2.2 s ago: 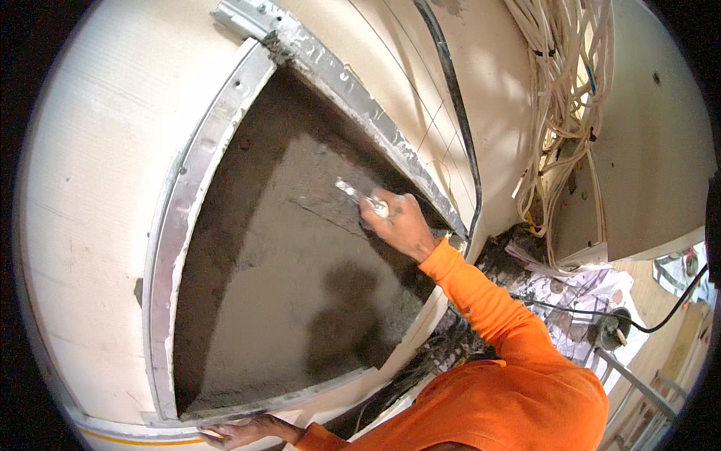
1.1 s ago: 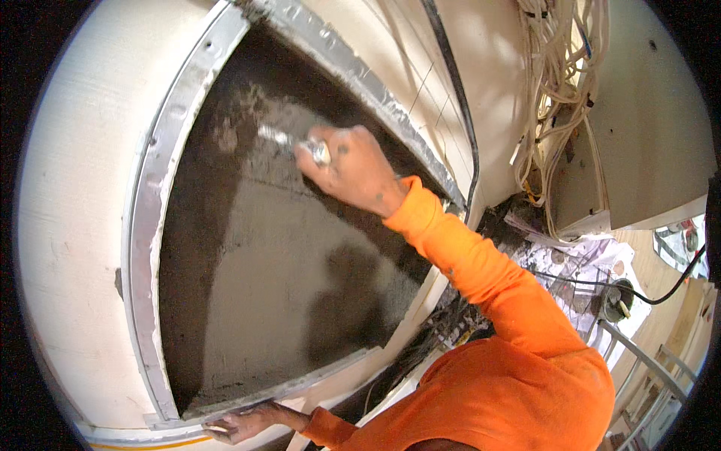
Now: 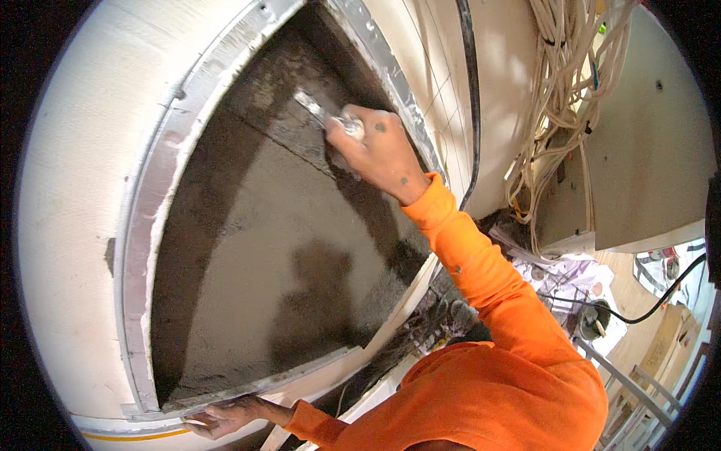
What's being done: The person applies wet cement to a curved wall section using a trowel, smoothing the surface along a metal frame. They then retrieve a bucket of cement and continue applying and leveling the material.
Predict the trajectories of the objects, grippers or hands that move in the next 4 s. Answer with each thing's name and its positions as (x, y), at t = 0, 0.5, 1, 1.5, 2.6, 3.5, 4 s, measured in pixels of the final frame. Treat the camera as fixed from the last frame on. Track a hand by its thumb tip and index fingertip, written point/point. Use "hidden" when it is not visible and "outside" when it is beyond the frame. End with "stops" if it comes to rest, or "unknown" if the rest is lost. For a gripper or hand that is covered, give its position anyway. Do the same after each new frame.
rectangular plastering trowel: (322, 117) (337, 163) (321, 174) (337, 201) (344, 212) (382, 193) (394, 189)
right hand: (331, 128)/(349, 134) (350, 183)/(359, 177) (330, 187)/(343, 184) (340, 204)/(353, 203) (355, 216)/(366, 218) (383, 204)/(391, 197) (391, 196)/(396, 191)

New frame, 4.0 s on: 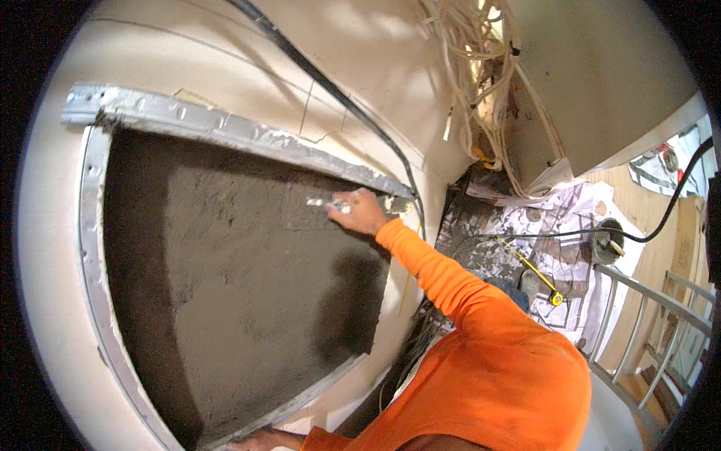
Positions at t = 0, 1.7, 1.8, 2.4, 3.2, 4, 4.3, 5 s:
rectangular plastering trowel: (324, 204) (200, 243) (205, 255) (216, 233) (319, 213) (286, 269) (317, 245) (328, 294)
right hand: (322, 213)/(330, 204) (211, 252)/(226, 243) (218, 263)/(233, 253) (225, 255)/(242, 255) (317, 221)/(329, 219) (300, 283)/(299, 280) (319, 276)/(320, 264) (328, 296)/(332, 294)

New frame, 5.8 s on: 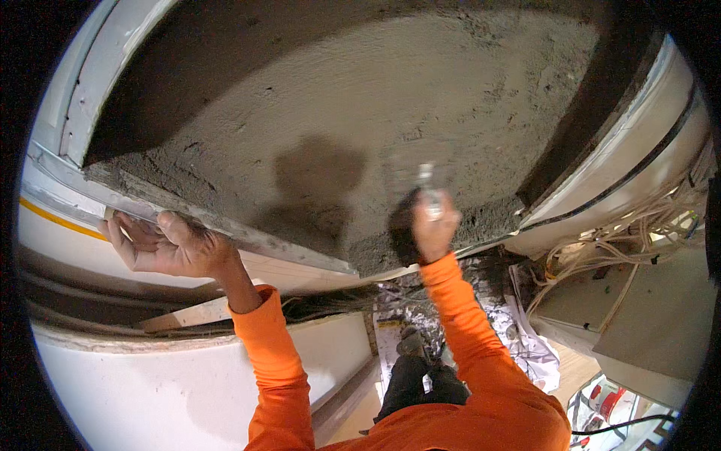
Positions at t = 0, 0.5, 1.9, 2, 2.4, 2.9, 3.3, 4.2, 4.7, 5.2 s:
rectangular plastering trowel: (426, 185) (474, 153) (449, 159) (461, 132) (444, 117) (452, 149) (361, 150) (471, 97) (499, 100) (465, 101)
left hand: (159, 214)/(113, 224) (173, 249)/(136, 246) (322, 247)/(285, 264) (325, 243)/(290, 261) (320, 243)/(285, 262) (322, 245)/(287, 262) (322, 246)/(288, 269) (323, 249)/(291, 273) (322, 251)/(290, 276) (319, 253)/(286, 278)
right hand: (421, 194)/(427, 195) (473, 161)/(472, 168) (466, 158)/(455, 145) (489, 137)/(466, 126) (484, 115)/(451, 103) (468, 161)/(467, 141) (355, 151)/(361, 134) (495, 111)/(488, 85) (525, 101)/(518, 72) (483, 108)/(492, 83)

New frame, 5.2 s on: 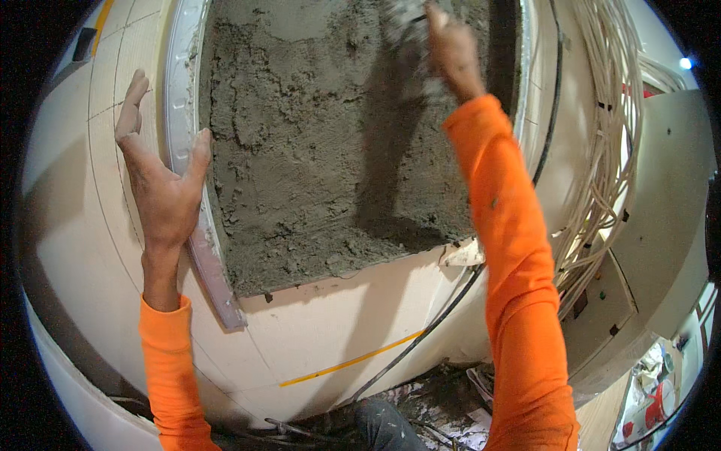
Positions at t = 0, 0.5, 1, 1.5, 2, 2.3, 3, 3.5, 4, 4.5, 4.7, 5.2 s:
rectangular plastering trowel: (412, 43) (333, 89) (371, 56) (375, 11) (312, 1) (293, 8) (309, 40) (387, 26) (441, 26) (473, 28) (453, 92) (462, 101)
left hand: (199, 127)/(145, 78) (197, 133)/(149, 81) (203, 137)/(158, 81) (208, 133)/(162, 80) (211, 134)/(164, 80) (202, 137)/(157, 78) (197, 149)/(149, 79) (203, 150)/(148, 78) (202, 148)/(146, 76) (205, 137)/(139, 80) (200, 132)/(135, 78) (202, 134)/(142, 77)
right hand: (431, 19)/(432, 35) (356, 85)/(367, 89) (390, 29)/(395, 51) outside/(378, 11) outside outside (333, 4)/(354, 17) outside/(416, 13) (457, 15)/(462, 30) (489, 13)/(486, 30) (475, 72)/(470, 87) (488, 75)/(484, 87)

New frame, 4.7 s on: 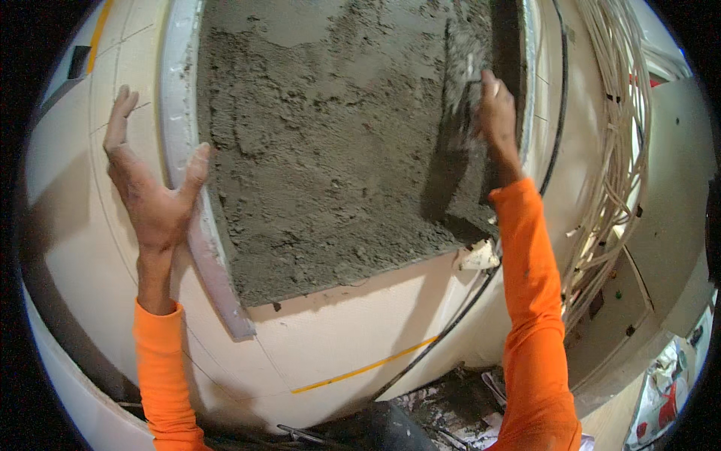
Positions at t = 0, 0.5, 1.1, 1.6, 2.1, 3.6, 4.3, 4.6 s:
rectangular plastering trowel: (466, 88) (476, 96) (499, 50) (465, 48) (406, 77) (257, 83) (280, 69) (273, 97)
left hand: (204, 141)/(133, 92) (206, 142)/(141, 91) (205, 139)/(143, 88) (215, 134)/(147, 84) (212, 144)/(146, 92) (183, 157)/(141, 112) (187, 154)/(140, 113) (180, 159)/(138, 116)
right hand: (487, 66)/(483, 82) (500, 68)/(497, 81) (510, 33)/(504, 53) (485, 34)/(476, 56) (434, 40)/(427, 58) (262, 10)/(271, 38) outside/(292, 23) (279, 89)/(280, 82)

